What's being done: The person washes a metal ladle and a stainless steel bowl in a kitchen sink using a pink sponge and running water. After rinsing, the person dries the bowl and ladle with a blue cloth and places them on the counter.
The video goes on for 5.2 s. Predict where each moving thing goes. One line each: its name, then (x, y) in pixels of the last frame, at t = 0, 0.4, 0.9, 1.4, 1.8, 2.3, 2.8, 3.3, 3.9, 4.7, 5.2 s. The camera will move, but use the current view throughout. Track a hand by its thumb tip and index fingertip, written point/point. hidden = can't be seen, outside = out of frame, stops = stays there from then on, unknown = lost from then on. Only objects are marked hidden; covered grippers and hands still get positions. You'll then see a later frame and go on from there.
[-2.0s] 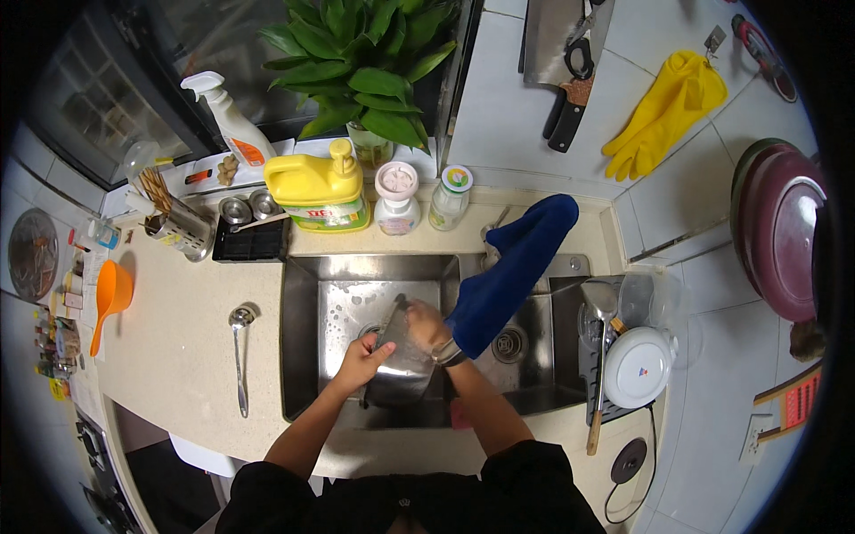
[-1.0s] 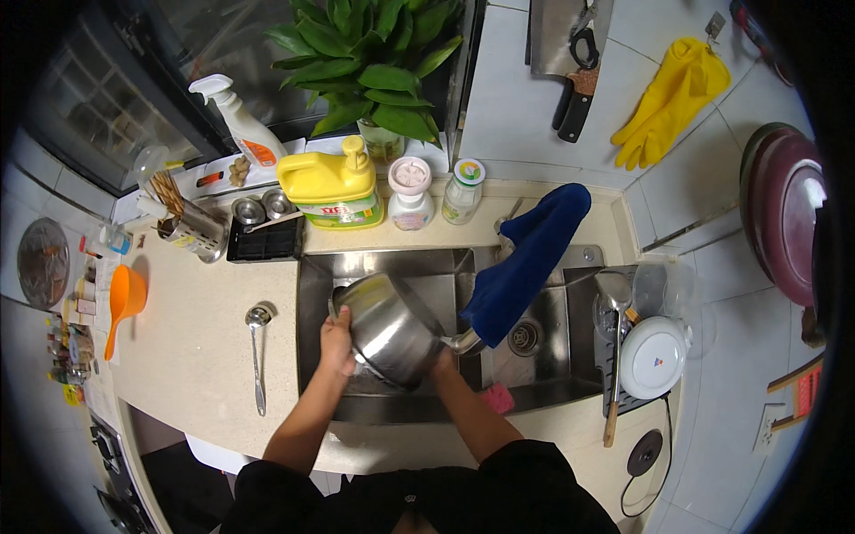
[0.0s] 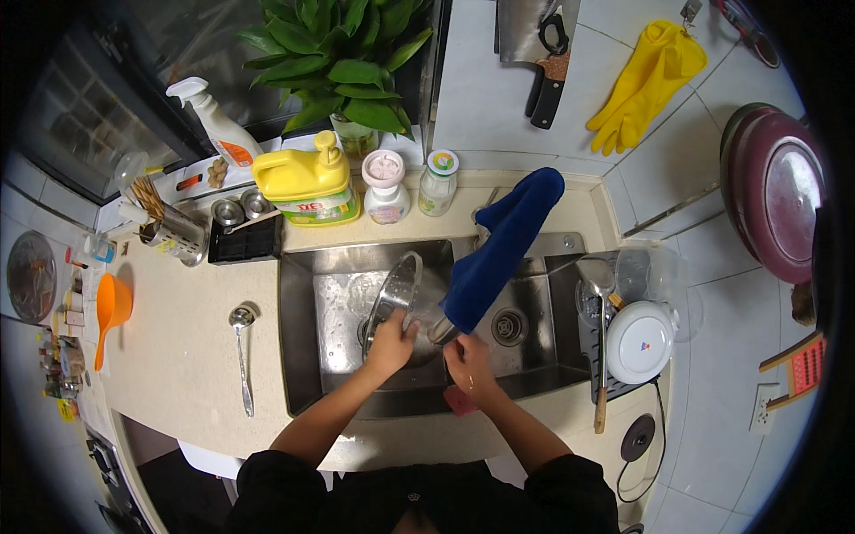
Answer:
stainless steel bowl: (405, 310) (394, 352) (384, 339) (402, 333) (385, 339) (375, 332) (377, 336) (387, 334) (387, 334) (385, 342) (386, 346)
left hand: (414, 323)/(409, 319) (398, 345)/(392, 338) (396, 346)/(390, 332) (401, 337)/(389, 338) (360, 342)/(353, 342) (325, 300)/(318, 301) (425, 306)/(438, 306) (418, 309)/(433, 311) (436, 323)/(437, 318) (354, 359)/(333, 352) (336, 349)/(330, 346)
right hand: (441, 347)/(434, 338) (402, 319)/(412, 328) (404, 356)/(409, 351) (402, 366)/(400, 358) (421, 300)/(421, 292) (427, 345)/(431, 334) (413, 337)/(413, 325) (424, 312)/(428, 303) (409, 315)/(401, 306) (428, 321)/(437, 307) (428, 335)/(435, 320)

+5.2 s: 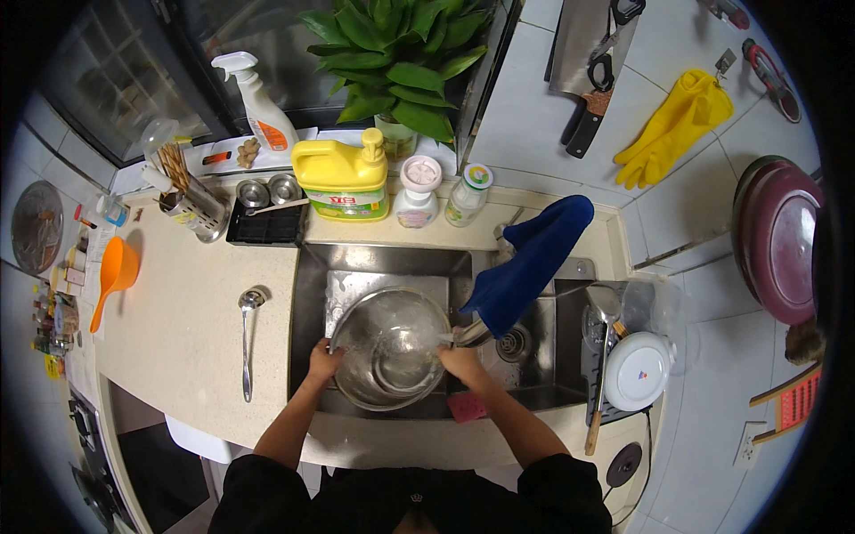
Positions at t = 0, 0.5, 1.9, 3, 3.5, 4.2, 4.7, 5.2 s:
stainless steel bowl: (391, 348) (386, 349) (387, 327) (375, 320) (384, 318) (373, 331) (383, 336) (375, 328)
left hand: (340, 346)/(333, 342) (322, 320)/(336, 329) (322, 317)/(332, 330) (294, 322)/(307, 319) (300, 325)/(315, 320) (307, 329)/(320, 331) (327, 332)/(331, 352) (331, 321)/(326, 348)
right hand: (435, 341)/(443, 328) (443, 350)/(448, 344) (402, 297)/(394, 286) (382, 381)/(377, 374) (328, 353)/(321, 327) (392, 356)/(395, 351) (380, 279)/(374, 284) (395, 302)/(397, 300)

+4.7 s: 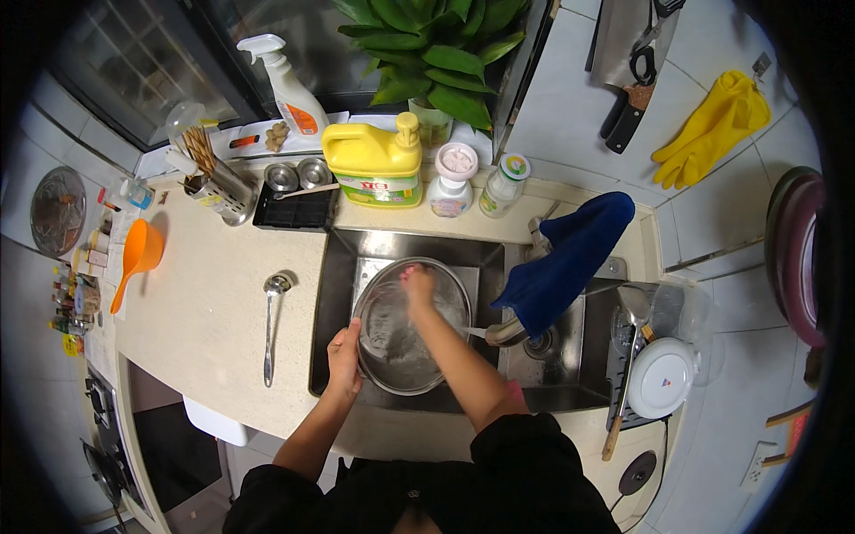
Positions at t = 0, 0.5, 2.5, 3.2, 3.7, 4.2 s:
stainless steel bowl: (412, 326) (404, 318) (295, 314) (323, 319) (313, 326) (293, 340)
blue cloth: (565, 260) (565, 260) (565, 260) (585, 289) (462, 428) (318, 413)
pink sponge: (516, 394) (516, 394) (474, 456) (479, 474) stops
left hand: (355, 320)/(357, 340) (359, 309)/(353, 335) (263, 379)/(248, 392) (266, 344)/(263, 355) (245, 351)/(242, 356) (228, 357)/(226, 362)
right hand: (411, 267)/(405, 273) (425, 291)/(427, 290) (490, 390)/(492, 378) (644, 257)/(630, 230) (494, 410)/(471, 393) (321, 445)/(301, 432)

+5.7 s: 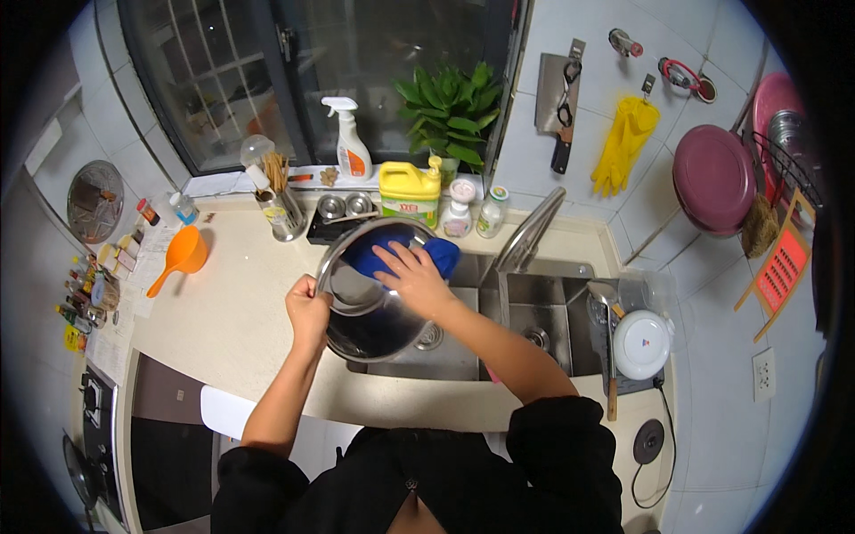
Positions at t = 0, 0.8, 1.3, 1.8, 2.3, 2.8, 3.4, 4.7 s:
stainless steel bowl: (378, 290) (371, 272) (377, 284) (332, 252) (380, 256) (423, 250) (421, 278) (398, 286)
blue cloth: (405, 260) (447, 298) (386, 208) (394, 325) (332, 317) (369, 210) (434, 226) (444, 321)
left hand: (325, 296)/(317, 298) (314, 270)/(302, 285) (313, 298)/(297, 297) (237, 260)/(259, 262) (283, 255)/(304, 260) (317, 258)/(338, 252) (338, 257)/(322, 292) (371, 339)/(389, 327)
right hand: (399, 286)/(386, 272) (443, 288)/(450, 266) (400, 222)/(405, 188) (393, 305)/(418, 277) (315, 308)/(316, 272) (368, 207)/(381, 192) (419, 236)/(410, 218) (452, 283)/(438, 278)

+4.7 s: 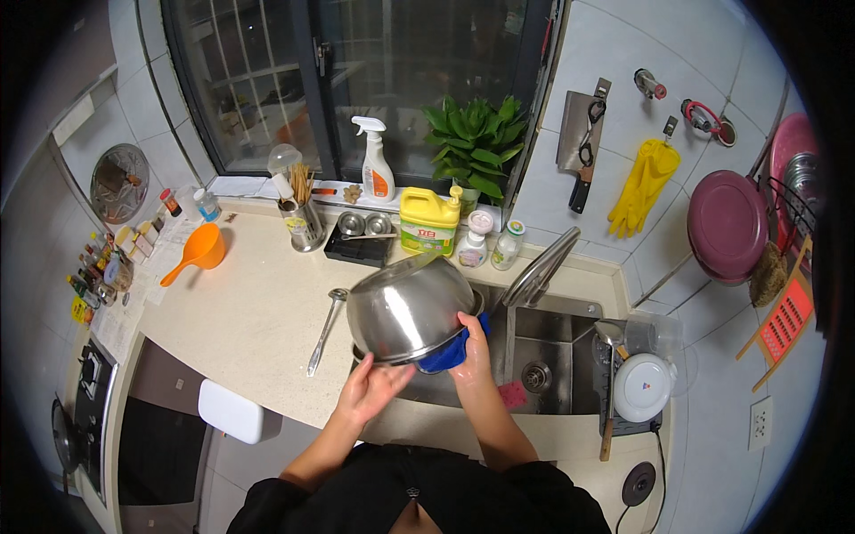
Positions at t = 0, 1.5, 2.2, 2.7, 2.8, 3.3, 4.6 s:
stainless steel bowl: (412, 308) (393, 314) (379, 289) (378, 284) (381, 286) (384, 317) (258, 327)
blue cloth: (452, 347) (392, 258) (438, 341) (416, 320) (467, 315) (424, 285) (450, 372)
left hand: (379, 356)/(397, 347) (352, 363)/(367, 331) (356, 307)/(353, 279) (341, 293)/(358, 284) (324, 292)/(350, 285) (326, 329)/(342, 312) (285, 366)/(285, 360)
right hand: (464, 311)/(451, 305) (400, 281)/(403, 259) (449, 319)/(440, 314) (408, 340)/(420, 336) (447, 324)/(447, 327) (416, 318)/(427, 294) (474, 350)/(464, 355)

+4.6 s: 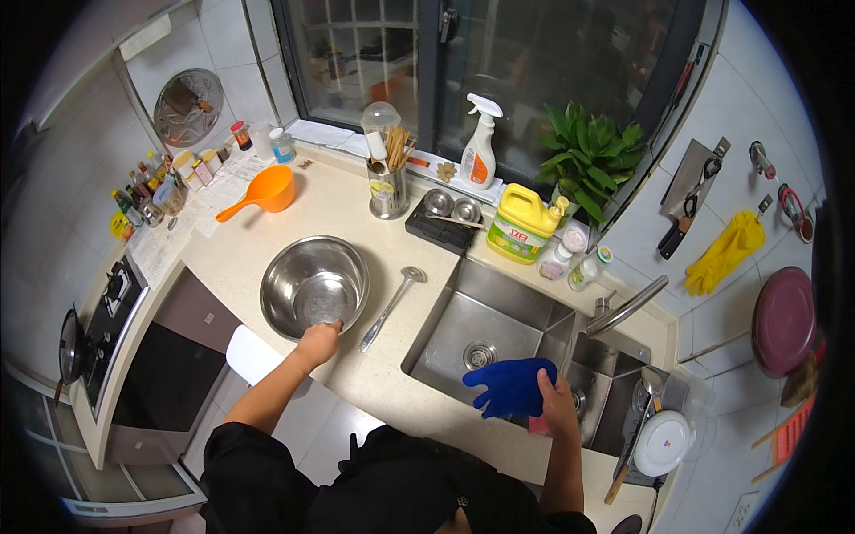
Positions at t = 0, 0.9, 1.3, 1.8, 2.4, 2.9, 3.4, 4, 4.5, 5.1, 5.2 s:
blue cloth: (510, 386) (510, 429) (504, 439) stops
metal ladle: (394, 303) (393, 300) (489, 343) (527, 353) (529, 354) (490, 366) (499, 368) stops
left hand: (335, 335)/(336, 328) (405, 286)/(402, 283) (500, 330)/(504, 336) (536, 352)/(537, 359) (534, 360)/(536, 366) (518, 358)/(522, 360) (522, 351)/(524, 348) (522, 355)/(524, 351) (522, 364)/(527, 360) stops
right hand: (541, 371)/(529, 372) (506, 452)/(506, 438) (606, 352)/(602, 352) (605, 292)/(599, 295) (564, 346)/(564, 342) (529, 335)/(532, 327) (527, 345)/(529, 343) (535, 334)/(539, 337) (532, 347)/(532, 345) (528, 356)/(526, 352) (531, 348)/(529, 344)

